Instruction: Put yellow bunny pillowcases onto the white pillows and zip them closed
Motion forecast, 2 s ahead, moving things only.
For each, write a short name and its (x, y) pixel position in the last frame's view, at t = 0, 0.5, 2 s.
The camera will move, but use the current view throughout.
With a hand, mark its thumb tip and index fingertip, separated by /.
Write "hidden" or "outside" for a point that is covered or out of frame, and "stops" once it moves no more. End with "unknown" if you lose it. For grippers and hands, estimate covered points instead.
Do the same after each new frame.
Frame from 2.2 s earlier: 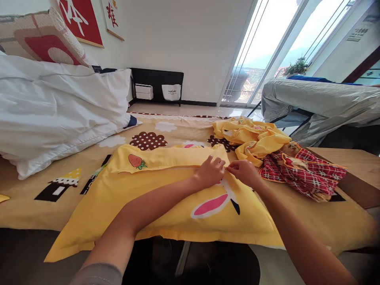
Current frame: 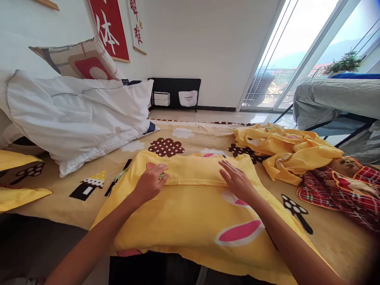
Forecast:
pillow in yellow bunny pillowcase: (193, 207) (193, 207) (188, 198)
left hand: (168, 174)/(170, 167) (128, 174)/(128, 169) (183, 162)/(184, 159)
right hand: (220, 171)/(217, 163) (275, 193)/(267, 195) (197, 161)/(195, 160)

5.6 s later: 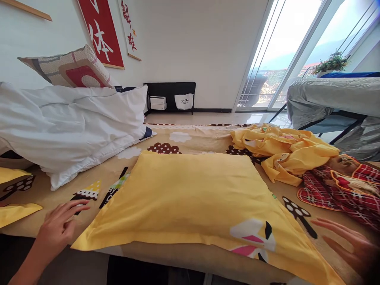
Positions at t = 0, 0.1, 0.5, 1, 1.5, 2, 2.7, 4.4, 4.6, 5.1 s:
left hand: (79, 217)/(94, 209) (123, 197)/(135, 189) (180, 196)/(181, 181) (124, 200)/(123, 187) (155, 169)/(153, 164) (195, 158)/(196, 152) (144, 159)/(143, 158) (122, 197)/(122, 192) (131, 177)/(126, 178) (140, 180)/(141, 179)

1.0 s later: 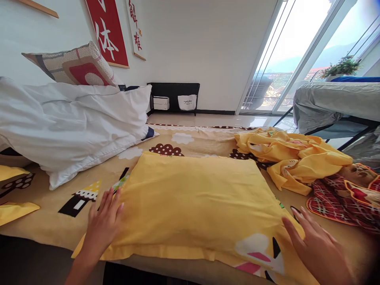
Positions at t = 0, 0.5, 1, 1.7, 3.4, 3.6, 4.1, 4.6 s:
left hand: (123, 204)/(122, 189) (155, 171)/(154, 165) (198, 161)/(199, 155) (145, 160)/(143, 158) (121, 199)/(121, 194) (131, 178)/(126, 179) (140, 182)/(141, 181) (131, 180)/(137, 176)
right hand: (280, 219)/(284, 204) (243, 184)/(243, 175) (201, 163)/(198, 160) (244, 163)/(245, 162) (302, 241)/(291, 231) unknown

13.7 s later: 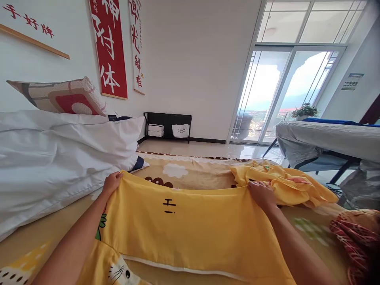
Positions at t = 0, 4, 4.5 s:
empty yellow bunny pillowcase: (187, 249) outside outside
left hand: (122, 173)/(119, 179) outside/(63, 282) outside/(106, 277)
right hand: (249, 185)/(250, 188) outside outside

